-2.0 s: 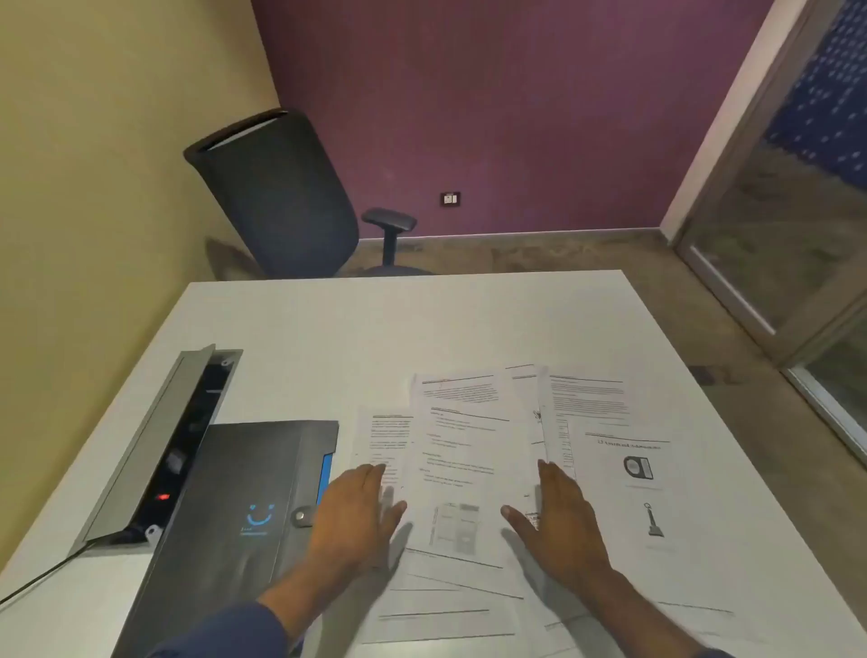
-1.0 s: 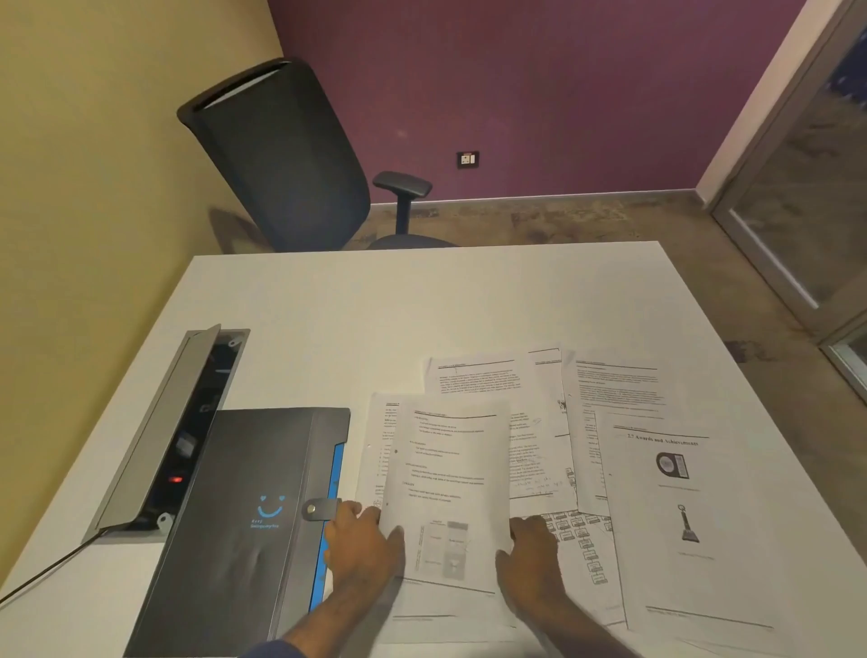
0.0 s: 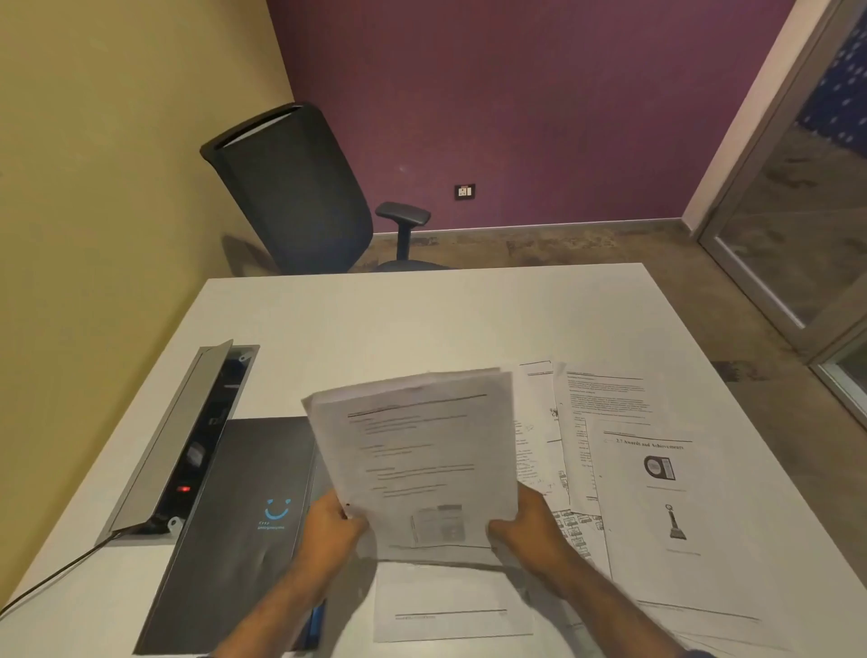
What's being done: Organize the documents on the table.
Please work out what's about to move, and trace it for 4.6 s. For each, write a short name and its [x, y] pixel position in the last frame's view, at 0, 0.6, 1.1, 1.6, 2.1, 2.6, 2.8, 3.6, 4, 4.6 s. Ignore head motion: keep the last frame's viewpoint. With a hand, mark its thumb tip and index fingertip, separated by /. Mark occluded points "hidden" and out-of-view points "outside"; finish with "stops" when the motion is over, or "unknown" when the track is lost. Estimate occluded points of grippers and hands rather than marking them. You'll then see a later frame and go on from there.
stack of printed papers: [427, 468] [455, 476] [513, 476] [538, 482] [516, 488] [524, 500] [522, 495] [465, 508] [466, 506] [457, 506]
sheets with dense text: [535, 434] [535, 434] [535, 434] [457, 413] [432, 471] [421, 491] [392, 484] [454, 495] [461, 513] [455, 520]
left hand: [361, 525]/[379, 498] [407, 493]/[402, 471] [400, 522]/[393, 502] [456, 475]/[441, 474] [408, 531]/[389, 530] [375, 500]/[381, 505] [329, 482]/[339, 482] [400, 499]/[403, 482] [426, 490]/[431, 463] [425, 490]/[426, 464]
right hand: [498, 534]/[478, 502] [498, 498]/[495, 487] [556, 477]/[555, 458] [581, 483]/[580, 468] [555, 486]/[553, 470] [564, 500]/[561, 481] [565, 498]/[563, 480] [514, 484]/[504, 467] [531, 445]/[502, 445] [509, 485]/[503, 466]

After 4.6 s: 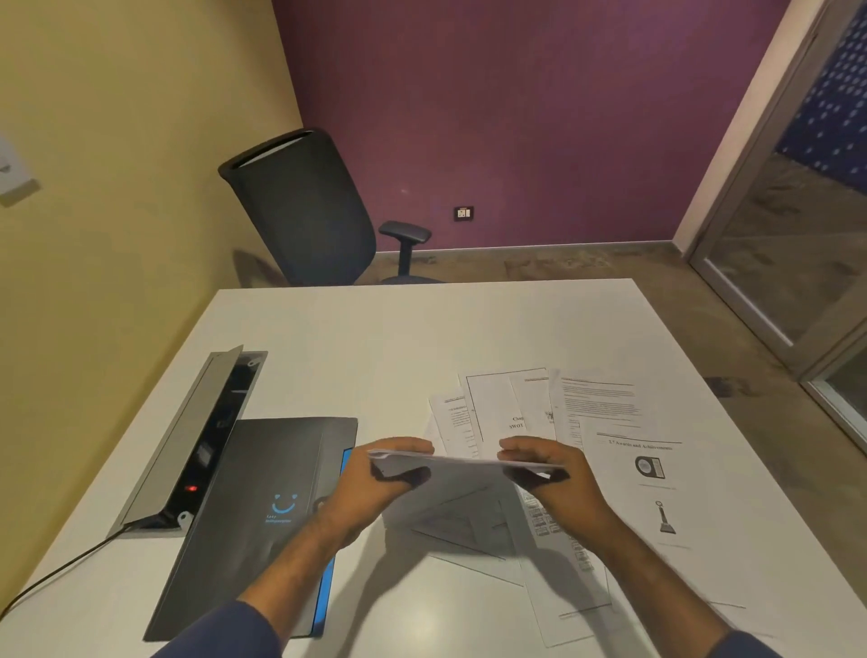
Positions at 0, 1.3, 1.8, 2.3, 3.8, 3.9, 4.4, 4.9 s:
stack of printed papers: [458, 488] [437, 491] [449, 488] [456, 495] [453, 468] [460, 451] [475, 426] [483, 461]
sheets with dense text: [458, 488] [492, 420] [497, 354] [491, 320] hidden hidden hidden hidden
sheet with trophy pictures: [664, 518] [667, 518] [650, 490] [611, 439] [460, 452] [464, 447] [474, 434] [485, 465]
left hand: [428, 473]/[429, 449] [397, 465]/[394, 456] [415, 460]/[412, 451] [420, 461]/[418, 456] [417, 441]/[424, 435] [414, 434]/[422, 427] [433, 428]/[428, 408] [433, 443]/[432, 419]
right hand: [506, 470]/[501, 451] [590, 515]/[611, 519] [604, 481]/[600, 489] [554, 451]/[564, 455] [469, 464]/[475, 435] [493, 442]/[525, 404] [504, 431]/[512, 408] [517, 444]/[526, 402]

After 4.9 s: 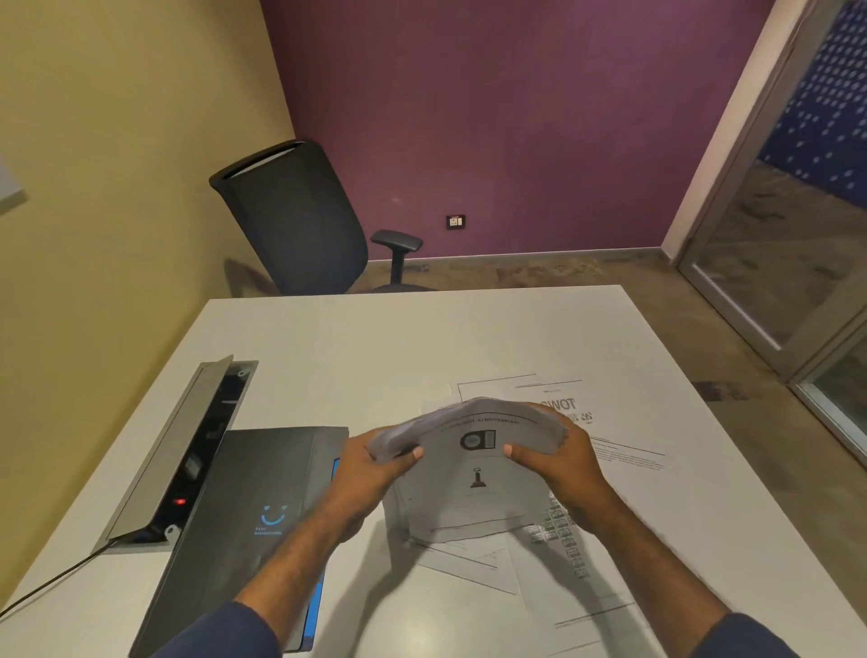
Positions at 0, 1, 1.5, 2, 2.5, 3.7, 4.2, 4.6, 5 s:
stack of printed papers: [471, 468] [467, 466] [436, 420] [461, 445] [466, 448] [462, 451] [430, 456] [411, 472] [422, 481]
sheet with trophy pictures: [474, 472] [467, 469] [441, 425] [461, 445] [466, 446] [462, 451] [430, 456] [411, 472] [422, 481]
sheet with organization chart: [558, 532] [558, 532] [558, 532] [558, 532] [558, 532] [558, 532] [558, 532] [561, 517] [590, 505]
left hand: [421, 451]/[420, 427] [425, 447]/[430, 433] [373, 417]/[379, 404] [370, 455]/[375, 437] [390, 443]/[395, 435] [424, 468]/[375, 472] [391, 468]/[391, 462] [369, 475]/[368, 473] [379, 475]/[375, 474]
right hand: [504, 450]/[513, 409] [506, 471]/[510, 452] [504, 474]/[499, 457] [525, 477]/[515, 453] [527, 462]/[525, 444] [497, 504]/[495, 485] [480, 519]/[485, 530] [584, 538]/[627, 526] [640, 525]/[660, 531]

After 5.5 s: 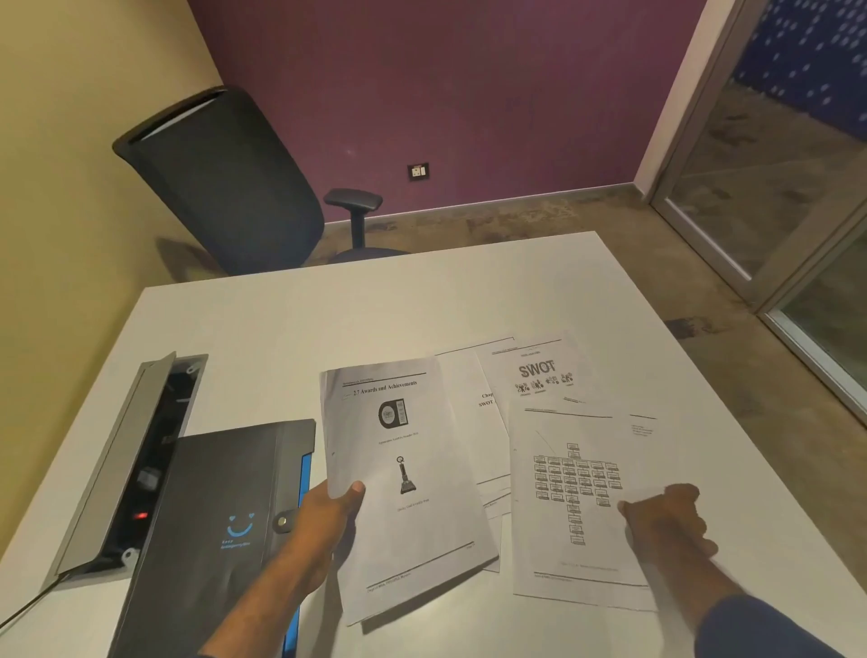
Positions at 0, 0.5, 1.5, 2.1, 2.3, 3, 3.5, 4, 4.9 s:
stack of printed papers: [406, 482] [388, 485] [429, 478] [423, 455] [419, 437] [405, 466] [359, 502] [358, 514] [367, 510]
sheet with trophy pictures: [406, 482] [388, 485] hidden hidden hidden hidden hidden hidden hidden
sheet with organization chart: [576, 491] [542, 479] [393, 522] [345, 610] [333, 587] [356, 483] [343, 474] [344, 487] [348, 462]
sheet with SWOT heading: [545, 385] [545, 385] [545, 385] [545, 385] [545, 385] [545, 385] [539, 396] [551, 406] [507, 388]
left hand: [358, 482]/[354, 477] [340, 486]/[340, 482] [376, 477]/[384, 446] [388, 462]/[391, 435] [388, 458]/[380, 424] [349, 450]/[359, 457] [307, 479]/[304, 482] [307, 494]/[305, 498] [313, 490]/[314, 497]
right hand: [619, 505]/[665, 502] [597, 486]/[589, 473] [500, 422]/[486, 412] [470, 465]/[460, 434] [467, 446]/[464, 427] [476, 439]/[469, 436] [476, 490]/[514, 441] [516, 509]/[551, 472] [504, 437]/[499, 440]

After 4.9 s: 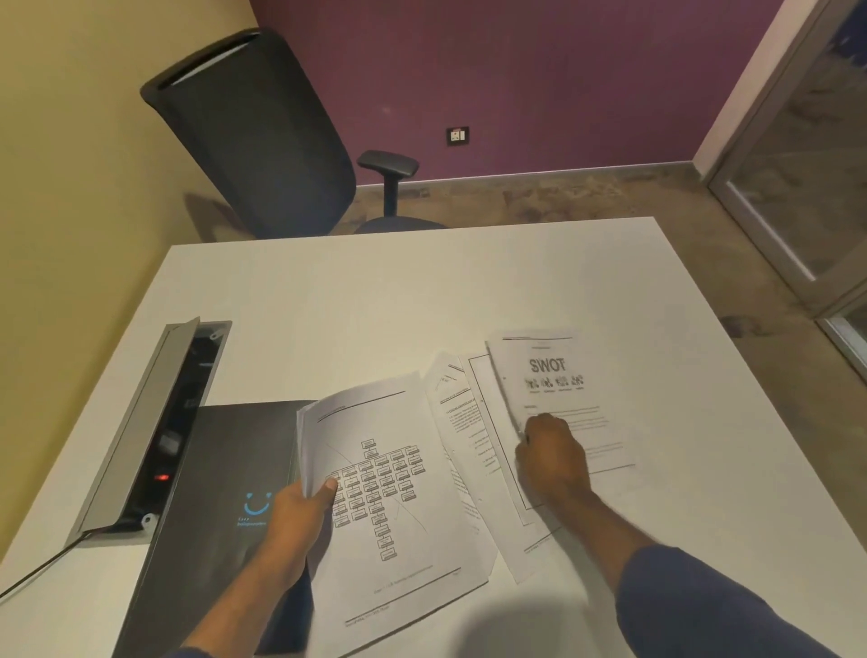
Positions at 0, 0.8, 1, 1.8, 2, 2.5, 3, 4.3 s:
stack of printed papers: [386, 505] [401, 504] [418, 510] [414, 487] [422, 495] [460, 486] [555, 454] [556, 446]
sheet with organization chart: [379, 495] [395, 494] [418, 492] hidden hidden hidden hidden hidden
sheet with SWOT heading: [562, 410] [517, 417] [469, 428] [406, 476] [413, 485] [455, 464] [561, 432] [559, 415]
sheets with bullet-point text: [474, 441] [474, 441] [474, 441] [474, 441] [467, 442] [453, 443] [442, 444] [446, 440]
left hand: [332, 480]/[332, 485] [346, 481]/[345, 484] [368, 470]/[374, 465] [368, 465]/[378, 453] [367, 475]/[378, 455] [407, 453]/[415, 435] [440, 471]/[428, 484] [397, 427]/[393, 419]
right hand: [538, 443]/[533, 447] [508, 452]/[514, 459] [453, 471]/[459, 475] [444, 472]/[459, 443] [475, 449]/[485, 416] [518, 477]/[501, 451] [612, 458]/[599, 434] [602, 447]/[593, 429]

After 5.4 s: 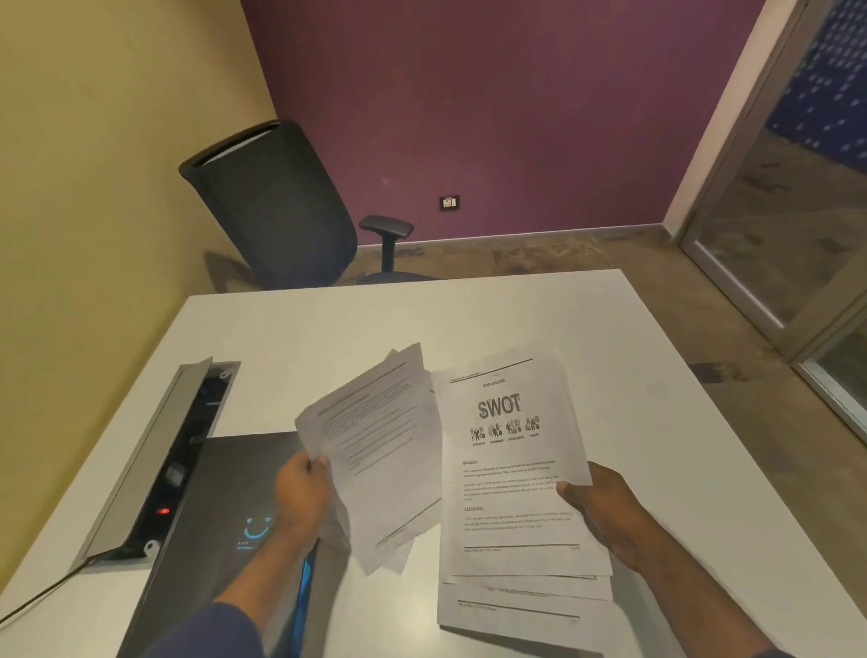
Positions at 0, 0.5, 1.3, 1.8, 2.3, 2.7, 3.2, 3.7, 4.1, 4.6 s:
stack of printed papers: [515, 488] [510, 491] [447, 495] [450, 467] [447, 429] [451, 459] [425, 423] [427, 442] [452, 450] [450, 471]
sheets with bullet-point text: [379, 454] [346, 432] [444, 499] [450, 477] [448, 443] [452, 469] [424, 429] [427, 442] [454, 449] [455, 475]
left hand: [318, 461]/[328, 465] [286, 440]/[292, 435] [397, 452]/[403, 454] [385, 478]/[399, 448] [398, 431]/[389, 390] [412, 453]/[409, 420] [368, 412]/[361, 401] [362, 423]/[363, 404] [313, 416]/[325, 415] [367, 462]/[372, 438]
right hand: [557, 487]/[546, 472] [548, 490]/[539, 471] [506, 458]/[486, 452] [509, 481]/[498, 456] [496, 439]/[495, 405] [503, 449]/[495, 429] [523, 453]/[555, 422] [500, 487]/[495, 461] [540, 474]/[527, 450] [524, 473]/[520, 453]

